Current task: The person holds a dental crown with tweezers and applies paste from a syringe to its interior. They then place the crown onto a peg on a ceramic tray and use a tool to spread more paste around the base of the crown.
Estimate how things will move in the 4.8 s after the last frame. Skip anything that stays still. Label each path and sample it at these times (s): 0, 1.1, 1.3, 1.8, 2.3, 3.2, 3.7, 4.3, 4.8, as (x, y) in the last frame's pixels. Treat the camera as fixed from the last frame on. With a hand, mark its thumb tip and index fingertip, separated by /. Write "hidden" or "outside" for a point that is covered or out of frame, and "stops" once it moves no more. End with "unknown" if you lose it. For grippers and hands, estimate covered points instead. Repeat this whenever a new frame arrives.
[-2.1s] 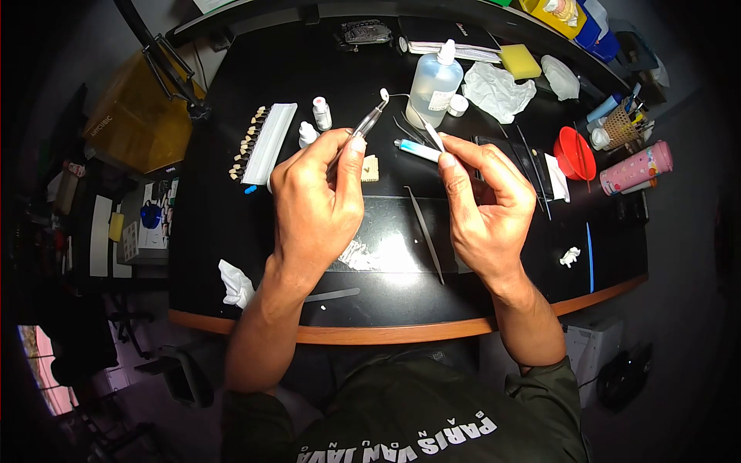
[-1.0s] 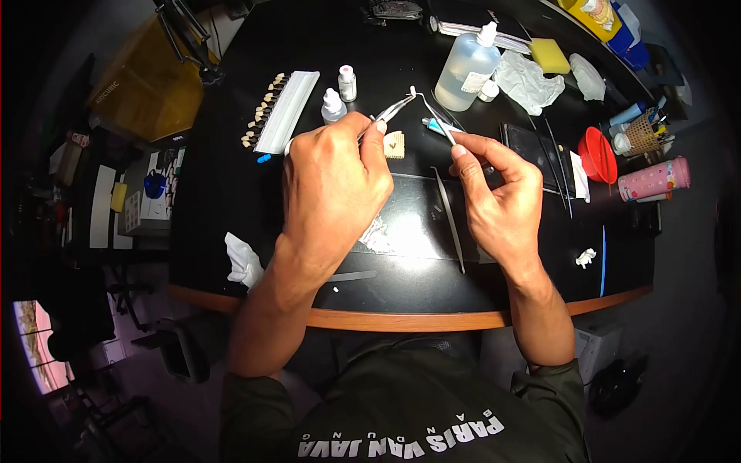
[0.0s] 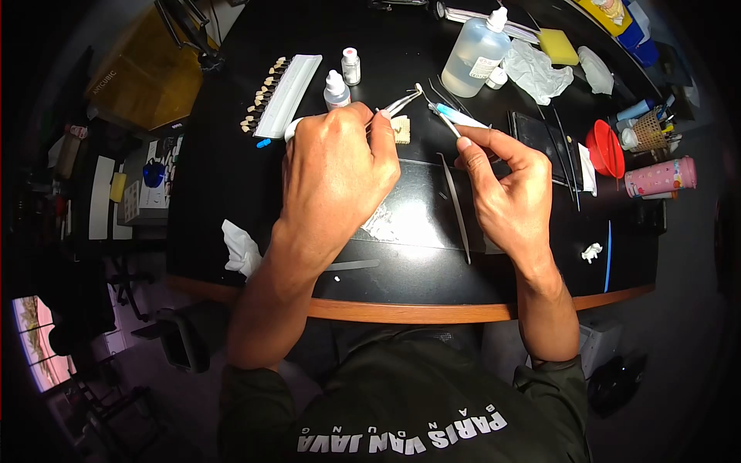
curved metal tweezers: (391, 109) (394, 113) (393, 114) (392, 114) (394, 114) (314, 73) (321, 75) stops
long metal dental probe: (457, 134) (458, 137) (459, 137) (458, 138) (457, 139) (449, 150) stops
small dental crown: (418, 87) (417, 93) (418, 94) (417, 94) (419, 99) (413, 122) stops
left hand: (383, 115)/(366, 128) (385, 123)/(367, 146) (383, 125)/(365, 134) (380, 126)/(364, 134) (382, 124)/(362, 135) (296, 90)/(295, 111) (302, 92)/(301, 116) stops
right hand: (462, 140)/(455, 130) (464, 144)/(457, 135) (464, 143)/(457, 134) (464, 144)/(455, 136) (463, 146)/(456, 138) (457, 155)/(453, 148) stops

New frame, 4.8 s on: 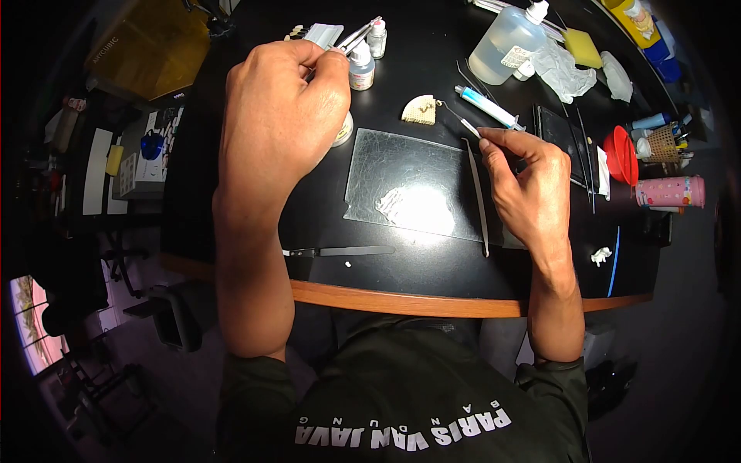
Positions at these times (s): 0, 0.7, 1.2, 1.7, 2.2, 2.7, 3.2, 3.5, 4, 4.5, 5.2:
curved metal tweezers: (352, 42) (351, 43) (353, 44) (356, 45) (357, 47) (351, 49) (352, 48) (352, 49) (348, 47) (337, 45) (328, 40)
long metal dental probe: (478, 137) (477, 133) (476, 131) (471, 129) (468, 124) (460, 114) (452, 114) (449, 112) (446, 103) (435, 96) (423, 87)
small dental crown: (440, 103) (433, 103) (433, 102) (431, 102) (427, 103) (419, 104) (415, 106) (412, 105) (409, 103) (406, 102) (396, 102)
left hand: (330, 56)/(327, 82) (339, 56)/(329, 77) (339, 59)/(330, 75) (331, 63)/(332, 82) (338, 63)/(330, 80) (333, 64)/(326, 73) (329, 64)/(324, 81) (331, 64)/(325, 84) (324, 62)/(320, 82) (316, 61)/(316, 78) (310, 60)/(309, 76)
right hand: (487, 142)/(482, 131) (487, 145)/(482, 129) (486, 146)/(482, 128) (481, 146)/(478, 127) (479, 142)/(475, 125) (478, 137)/(480, 135) (472, 133)/(478, 138) (471, 127)/(481, 137) (471, 111)/(474, 114) (463, 105)/(464, 99) (455, 74)/(454, 74)

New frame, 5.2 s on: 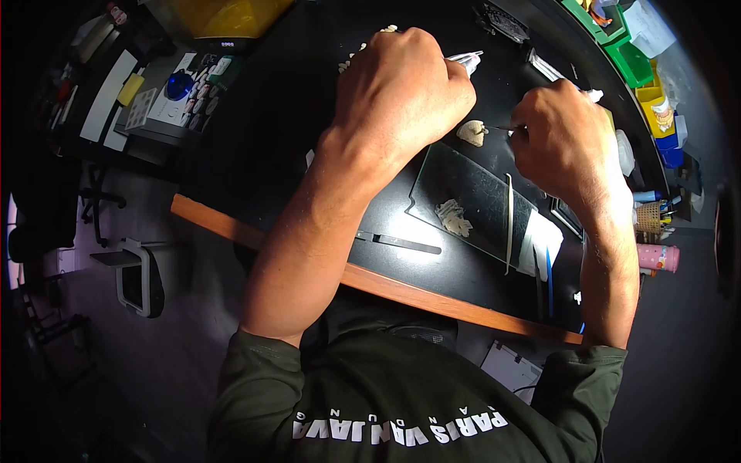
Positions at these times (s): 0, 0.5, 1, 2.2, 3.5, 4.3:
long metal dental probe: (511, 128) (506, 122) (506, 122) (505, 122) (523, 125) (529, 132)
right hand: (539, 129)/(535, 128) (540, 116)/(535, 109) (538, 116)/(534, 109) (535, 117)/(531, 114) (534, 128)/(527, 122) (538, 137)/(529, 128)

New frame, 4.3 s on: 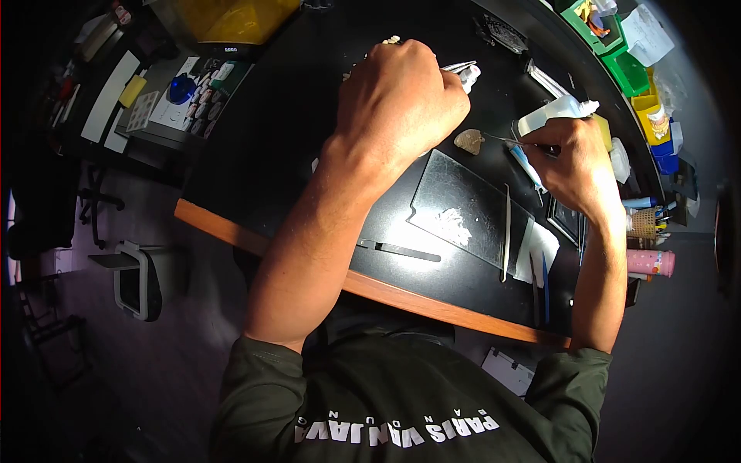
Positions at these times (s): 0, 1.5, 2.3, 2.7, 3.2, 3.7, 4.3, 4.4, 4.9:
curved metal tweezers: (452, 68) (455, 70) (385, 35) (314, 117) (325, 129) (396, 125) stops
long metal dental probe: (527, 144) (528, 148) (543, 201) (527, 212) (541, 256) stops
white double-ended spreading tool: (507, 231) (507, 231) (507, 231) (507, 231) (507, 234) (553, 260) (604, 254) stops
left hand: (436, 75)/(418, 89) (436, 78)/(420, 92) (377, 48)/(365, 52) (320, 112)/(301, 115) (322, 123)/(298, 127) (472, 145)/(517, 134) (440, 132)/(480, 133) (438, 132)/(476, 133) (440, 134)/(468, 134)
right hand: (535, 148)/(527, 139) (535, 156)/(528, 144) (544, 211)/(544, 204) (529, 217)/(530, 209) (517, 243)/(508, 234) (552, 239)/(567, 240) (586, 246)/(598, 243) (585, 246)/(597, 243) (585, 249)/(594, 247)

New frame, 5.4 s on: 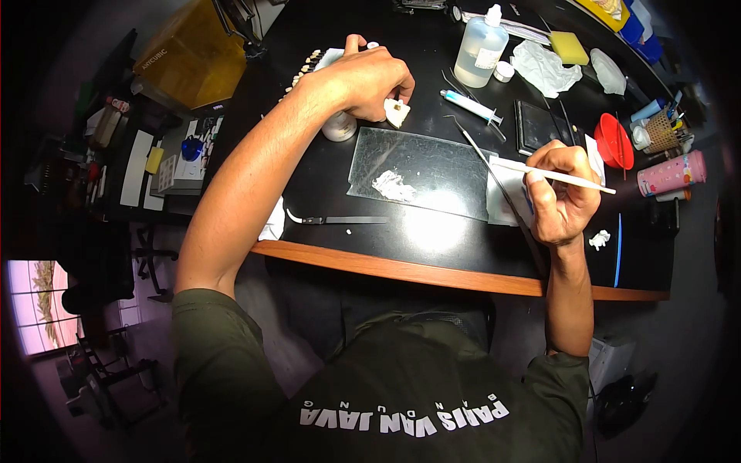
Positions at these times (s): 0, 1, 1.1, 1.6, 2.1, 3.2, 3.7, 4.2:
small dental crown: (404, 108) (363, 126) (348, 142) (338, 188) (342, 197) (356, 212) stops
cream wedge-shaped ceramic tray: (396, 112) (368, 145) (354, 160) (349, 202) (357, 209) (372, 221) stops
white double-ended spreading tool: (551, 175) (459, 239) (452, 240) (442, 233) (449, 243) hidden (416, 268) (415, 267)
left hand: (372, 118)/(391, 107) (349, 162)/(350, 129) (336, 177)/(336, 145) (337, 219)/(333, 190) (351, 223)/(340, 200) (363, 236)/(356, 212) stops
right hand: (529, 170)/(539, 168) (438, 224)/(447, 226) (432, 226)/(441, 226) (424, 220)/(430, 223) (428, 225)/(437, 232) unknown

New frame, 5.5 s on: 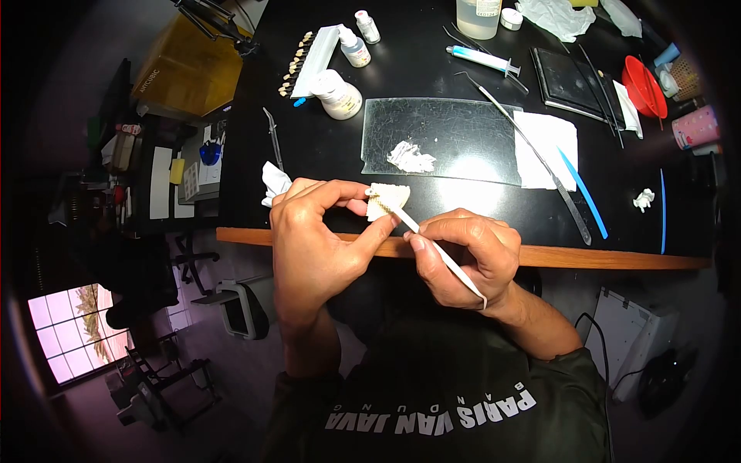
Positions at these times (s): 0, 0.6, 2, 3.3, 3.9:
right hand: (416, 235)/(426, 232) (420, 234)/(429, 229) (433, 238)/(445, 235) (426, 242)/(437, 240) (426, 242)/(437, 240)

